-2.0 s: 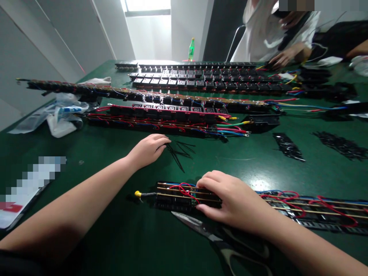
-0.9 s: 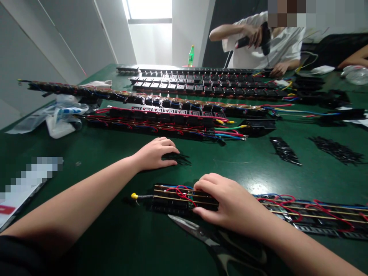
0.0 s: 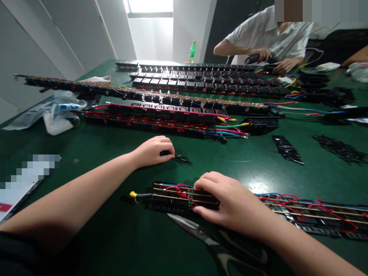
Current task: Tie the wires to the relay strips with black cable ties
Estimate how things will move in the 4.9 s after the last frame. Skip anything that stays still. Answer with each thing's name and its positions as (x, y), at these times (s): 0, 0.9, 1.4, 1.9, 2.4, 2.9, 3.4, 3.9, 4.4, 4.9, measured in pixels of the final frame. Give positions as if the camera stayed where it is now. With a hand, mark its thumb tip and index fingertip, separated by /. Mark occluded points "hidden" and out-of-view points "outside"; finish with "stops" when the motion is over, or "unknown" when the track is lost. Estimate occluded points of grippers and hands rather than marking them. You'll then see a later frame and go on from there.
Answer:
black cable tie: hidden (189, 164) (194, 176) (195, 177) (198, 172) (202, 177) (199, 178) (199, 178) (198, 178) (192, 180)
left hand: (174, 154)/(173, 156) (180, 161)/(175, 164) (185, 174)/(181, 177) (184, 179)/(183, 181) (182, 175)/(181, 177) (187, 187)/(180, 189) (187, 184)/(181, 187) (188, 184)/(180, 186) (189, 185)/(181, 187) (180, 180)/(185, 187)
right hand: (198, 206)/(196, 196) (200, 185)/(199, 182) (204, 178)/(203, 182) (205, 173)/(205, 179) (208, 170)/(208, 172) (213, 174)/(215, 174) (212, 182)/(213, 186) (214, 196)/(214, 202) (206, 200)/(204, 205) (202, 198)/(209, 205)

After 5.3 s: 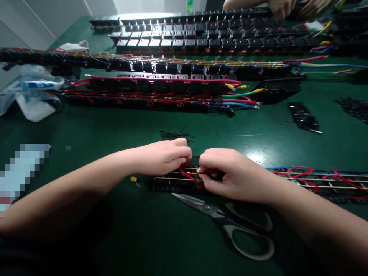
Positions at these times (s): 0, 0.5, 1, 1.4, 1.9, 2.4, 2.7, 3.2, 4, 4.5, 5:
left hand: (184, 158)/(184, 167) (186, 158)/(182, 165) (191, 159)/(189, 163) (192, 161)/(191, 162) (193, 161)/(193, 162) (194, 161)/(194, 164) (195, 162)/(194, 160) stops
right hand: (204, 174)/(211, 182) (203, 171)/(205, 180) (203, 168)/(200, 175) (203, 161)/(200, 169) (205, 157)/(201, 165) (205, 157)/(200, 163) (204, 160)/(202, 163) stops

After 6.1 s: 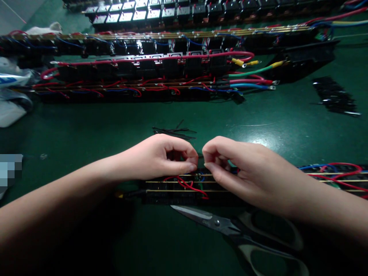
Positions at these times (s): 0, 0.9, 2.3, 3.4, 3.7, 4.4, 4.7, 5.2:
black cable tie: (201, 161) (202, 158) (192, 161) (193, 156) stops
left hand: (197, 167)/(196, 169) (199, 167)/(193, 170) (202, 158)/(189, 152) (196, 159)/(192, 159) (195, 160)/(190, 162) (172, 130)/(175, 129) (172, 130)/(176, 127) (173, 130)/(175, 132)
right hand: (213, 164)/(210, 168) (214, 162)/(211, 164) (211, 166)/(198, 173) (209, 166)/(202, 176) (209, 165)/(199, 174) (210, 166)/(201, 177) stops

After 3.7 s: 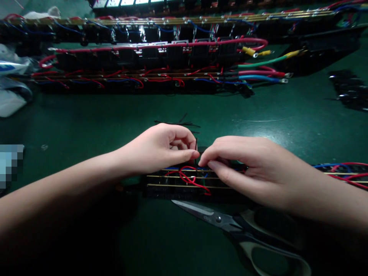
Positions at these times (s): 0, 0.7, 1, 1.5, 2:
left hand: (199, 154)/(194, 156) (175, 124)/(179, 123) (175, 124)/(179, 121) (176, 123)/(179, 125) (176, 121)/(178, 125)

